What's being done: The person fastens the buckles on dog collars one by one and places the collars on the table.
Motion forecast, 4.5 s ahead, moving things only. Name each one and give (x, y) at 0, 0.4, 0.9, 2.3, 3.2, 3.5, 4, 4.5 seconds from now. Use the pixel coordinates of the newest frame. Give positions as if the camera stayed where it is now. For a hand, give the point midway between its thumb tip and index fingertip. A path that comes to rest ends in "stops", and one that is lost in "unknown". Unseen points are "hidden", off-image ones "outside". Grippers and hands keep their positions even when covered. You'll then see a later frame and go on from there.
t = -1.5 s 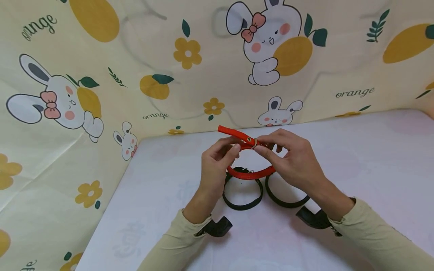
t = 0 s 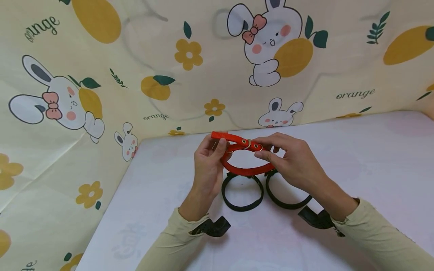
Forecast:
red dog collar: (248, 157) (248, 156) (251, 153) (257, 164) (258, 164) (257, 165) (255, 168) (254, 168)
left hand: (229, 134) (229, 134) (236, 139) (254, 150) (255, 151) stops
right hand: (258, 149) (260, 148) (264, 144) (263, 142) (271, 133) (266, 138) (264, 148) (264, 155)

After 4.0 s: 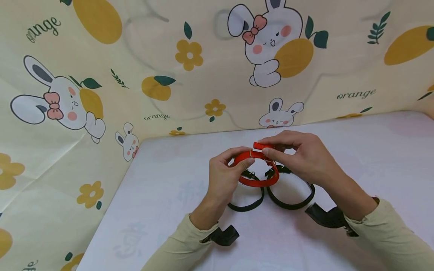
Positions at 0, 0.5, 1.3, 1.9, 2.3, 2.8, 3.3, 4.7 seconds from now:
red dog collar: (256, 168) (254, 168) (257, 167) (258, 166) (258, 164) (255, 161) (247, 152) (246, 149)
left hand: (257, 153) (258, 154) (256, 150) (251, 149) (247, 147) (243, 144) (229, 136) (223, 135)

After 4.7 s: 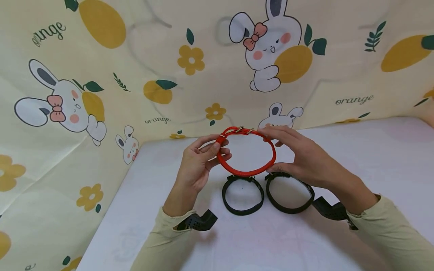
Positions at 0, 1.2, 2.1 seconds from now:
red dog collar: (246, 152) (252, 149) (256, 152)
left hand: (223, 138) (235, 148) (242, 151)

